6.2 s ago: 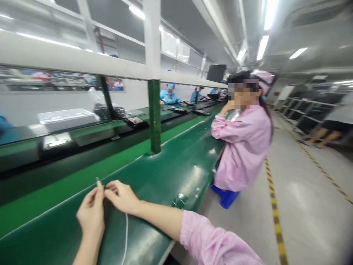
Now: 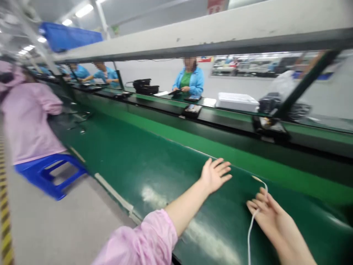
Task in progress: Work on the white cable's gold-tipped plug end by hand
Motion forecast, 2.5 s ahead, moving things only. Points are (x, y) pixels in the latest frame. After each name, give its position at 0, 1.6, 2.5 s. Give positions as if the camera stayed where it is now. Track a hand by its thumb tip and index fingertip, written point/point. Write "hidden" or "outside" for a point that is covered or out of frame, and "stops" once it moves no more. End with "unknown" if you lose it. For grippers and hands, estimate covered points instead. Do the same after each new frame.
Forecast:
white cable with gold-tipped plug: (255, 212) (265, 238) (279, 256)
left hand: (211, 158)/(223, 159) (213, 159)/(224, 158) (224, 160)/(232, 163)
right hand: (264, 189)/(263, 192) (329, 211)/(340, 221) outside

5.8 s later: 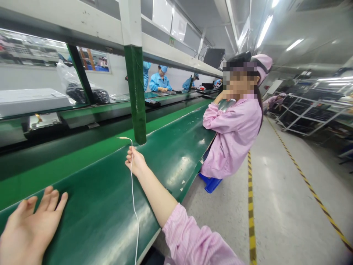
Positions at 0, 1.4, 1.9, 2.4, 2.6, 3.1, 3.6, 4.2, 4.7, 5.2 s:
white cable with gold-tipped plug: (133, 191) (104, 219) (107, 209) (97, 209) (97, 208) (108, 198) (108, 200) (100, 207) (76, 217) (83, 206)

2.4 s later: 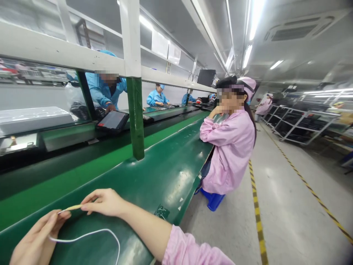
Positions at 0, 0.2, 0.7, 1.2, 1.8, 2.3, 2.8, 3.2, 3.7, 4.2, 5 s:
white cable with gold-tipped plug: (94, 232) (94, 231) (105, 219) (105, 221) (97, 229) (71, 240) (80, 228) (79, 227) (77, 236) (81, 231) (80, 231)
left hand: (62, 210)/(61, 213) (66, 211)/(61, 213) (69, 211)/(70, 213) (71, 214)/(70, 212) (74, 213)/(72, 212) (77, 214)/(76, 210) (76, 212)/(76, 210) (77, 212)/(75, 210) (74, 212)/(70, 218) (78, 210)/(71, 222) (79, 209)/(70, 223)
right hand: (69, 212)/(80, 208) (73, 206)/(81, 205) (77, 201)/(86, 202) (83, 199)/(88, 204) (79, 196)/(88, 209) (75, 204)/(82, 215) (71, 212)/(77, 210) (75, 213)/(74, 209) (69, 220)/(72, 215) (71, 216)/(74, 212) (72, 216)/(76, 215)

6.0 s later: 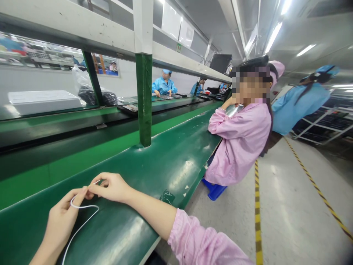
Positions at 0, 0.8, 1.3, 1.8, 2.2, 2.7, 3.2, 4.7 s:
white cable with gold-tipped plug: (94, 206) (81, 209) (92, 210) (96, 210) (95, 213) (95, 213) (87, 223) (63, 251)
right hand: (86, 191)/(90, 189) (78, 190)/(92, 196) (83, 191)/(89, 198) (81, 190)/(91, 205) (82, 191)/(93, 201) (83, 190)/(96, 201) (86, 188)/(101, 203) (86, 188)/(102, 206)

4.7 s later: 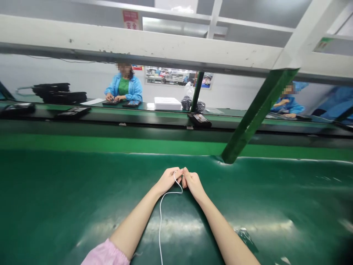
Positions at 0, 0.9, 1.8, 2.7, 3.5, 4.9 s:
white cable with gold-tipped plug: (164, 196) (162, 197) (165, 195) (165, 196) (160, 199) (157, 206)
left hand: (185, 168)/(178, 180) (182, 166)/(178, 176) stops
right hand: (185, 167)/(184, 187) (182, 166)/(182, 180) (178, 168)/(179, 166) (186, 163)/(185, 171) (191, 163)/(191, 176) unknown

